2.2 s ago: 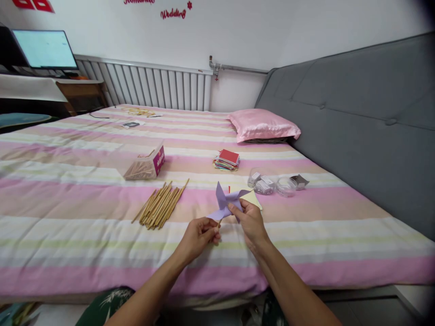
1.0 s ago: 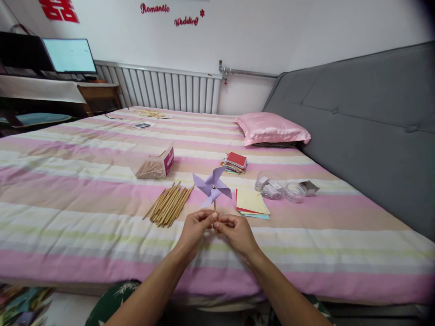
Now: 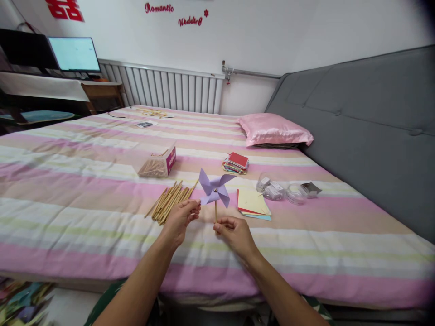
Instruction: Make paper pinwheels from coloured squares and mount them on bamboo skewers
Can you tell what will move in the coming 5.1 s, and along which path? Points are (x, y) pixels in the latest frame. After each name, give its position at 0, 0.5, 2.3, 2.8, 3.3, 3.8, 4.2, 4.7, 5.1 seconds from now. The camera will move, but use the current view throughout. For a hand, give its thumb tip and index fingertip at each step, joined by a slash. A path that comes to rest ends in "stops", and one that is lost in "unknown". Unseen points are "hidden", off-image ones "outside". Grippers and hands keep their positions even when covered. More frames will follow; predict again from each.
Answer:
purple paper pinwheel on a skewer: (215, 190) (214, 190) (191, 153) (191, 153) (190, 153) (194, 151) stops
right hand: (214, 225)/(214, 226) (212, 225)/(213, 227) (189, 160)/(193, 160) unknown

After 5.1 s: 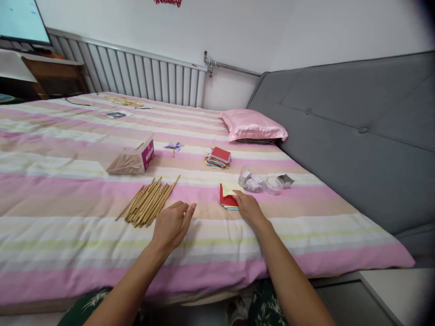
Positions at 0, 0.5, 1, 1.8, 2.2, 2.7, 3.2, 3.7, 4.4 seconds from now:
pale yellow paper square: (232, 190) (248, 171) (194, 211) (197, 223) (200, 222) (200, 222) (205, 221) (203, 219) (208, 204)
left hand: (194, 205)/(192, 216) (196, 203)/(197, 214) (174, 188)/(200, 196) (189, 207)/(186, 191) (199, 229)/(200, 212) (211, 239)/(197, 211) (209, 240)/(200, 209) (199, 242)/(195, 203) (205, 224)/(192, 189)
right hand: (235, 195)/(231, 193) (255, 185)/(251, 175) (215, 208)/(200, 211) (204, 215)/(204, 198) (197, 225)/(199, 208) (204, 208)/(207, 195) (213, 198)/(215, 199) (215, 198)/(213, 197) (220, 203)/(216, 204)

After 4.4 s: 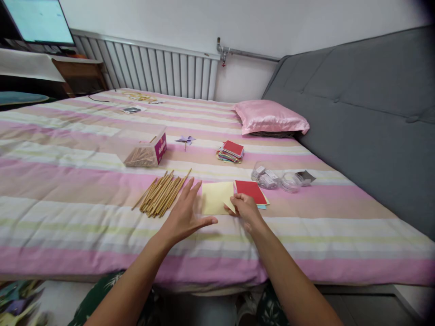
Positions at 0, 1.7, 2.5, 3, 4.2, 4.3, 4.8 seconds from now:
pale yellow paper square: (218, 197) (216, 200) (211, 200) (208, 202) (214, 205) (214, 207) (212, 210)
right hand: (231, 197)/(227, 198) (229, 187)/(224, 180) (220, 205)/(219, 196) (218, 207)/(217, 201) (229, 203)/(227, 208) (227, 205)/(226, 209) (224, 219)/(222, 217)

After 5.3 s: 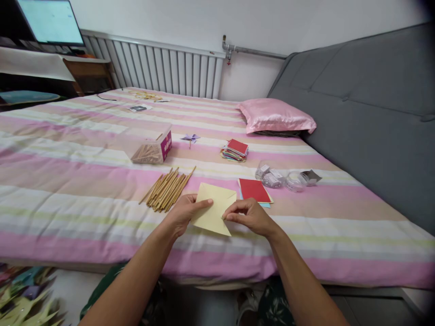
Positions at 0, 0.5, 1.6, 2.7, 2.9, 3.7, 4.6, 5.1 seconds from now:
pale yellow paper square: (215, 207) (218, 210) (221, 210) (222, 207) (222, 207) (221, 209) (205, 195) (209, 197)
left hand: (216, 202)/(216, 203) (220, 204)/(219, 206) (224, 210)/(223, 204) (222, 204)/(223, 200) (224, 206)/(222, 199) (222, 208)/(221, 201) (205, 192)/(203, 187) (210, 195)/(209, 191)
right hand: (225, 218)/(223, 218) (224, 211)/(226, 216) (223, 209)/(228, 204) (226, 204)/(227, 206) (225, 205)/(228, 207) (228, 201)/(232, 208) (220, 215)/(213, 204) (215, 213)/(213, 210)

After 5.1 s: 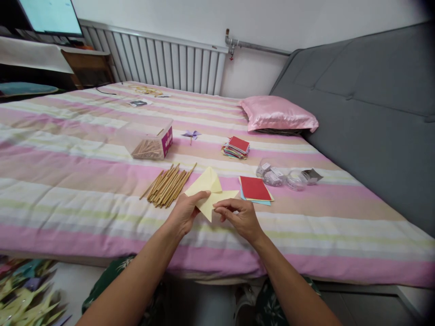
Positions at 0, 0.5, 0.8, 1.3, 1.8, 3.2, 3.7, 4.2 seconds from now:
pale yellow paper square: (210, 194) (213, 194) (215, 194) (217, 195) (219, 195) (221, 198) (226, 208) (224, 213)
left hand: (211, 192)/(210, 188) (215, 193)/(214, 190) (217, 195)/(214, 192) (221, 196)/(218, 193) (222, 197)/(219, 192) (223, 198)/(220, 193) (220, 199)/(221, 203) (227, 211)/(227, 206)
right hand: (216, 210)/(214, 206) (221, 200)/(220, 204) (222, 198)/(221, 204) (222, 197)/(226, 206) (223, 198)/(227, 206) (225, 197)/(227, 201) (228, 204)/(232, 205) (224, 210)/(228, 213)

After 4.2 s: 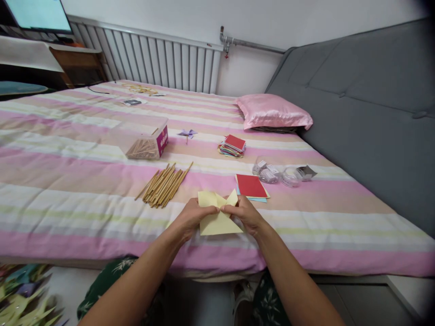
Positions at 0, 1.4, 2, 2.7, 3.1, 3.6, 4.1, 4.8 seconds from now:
pale yellow paper square: (220, 212) (202, 194) (207, 195) (211, 194) (213, 194) (213, 195) (215, 195) (220, 199)
left hand: (222, 210)/(222, 204) (202, 189)/(201, 183) (208, 193)/(206, 189) (212, 194)/(211, 190) (214, 195)/(214, 192) (213, 194)/(210, 189) (216, 195)/(214, 191) (214, 194)/(217, 196)
right hand: (220, 208)/(223, 211) (213, 210)/(207, 202) (213, 202)/(213, 204) (217, 197)/(220, 202) (218, 197)/(221, 203) (217, 198)/(225, 196) (216, 198)/(217, 200) (222, 196)/(224, 199)

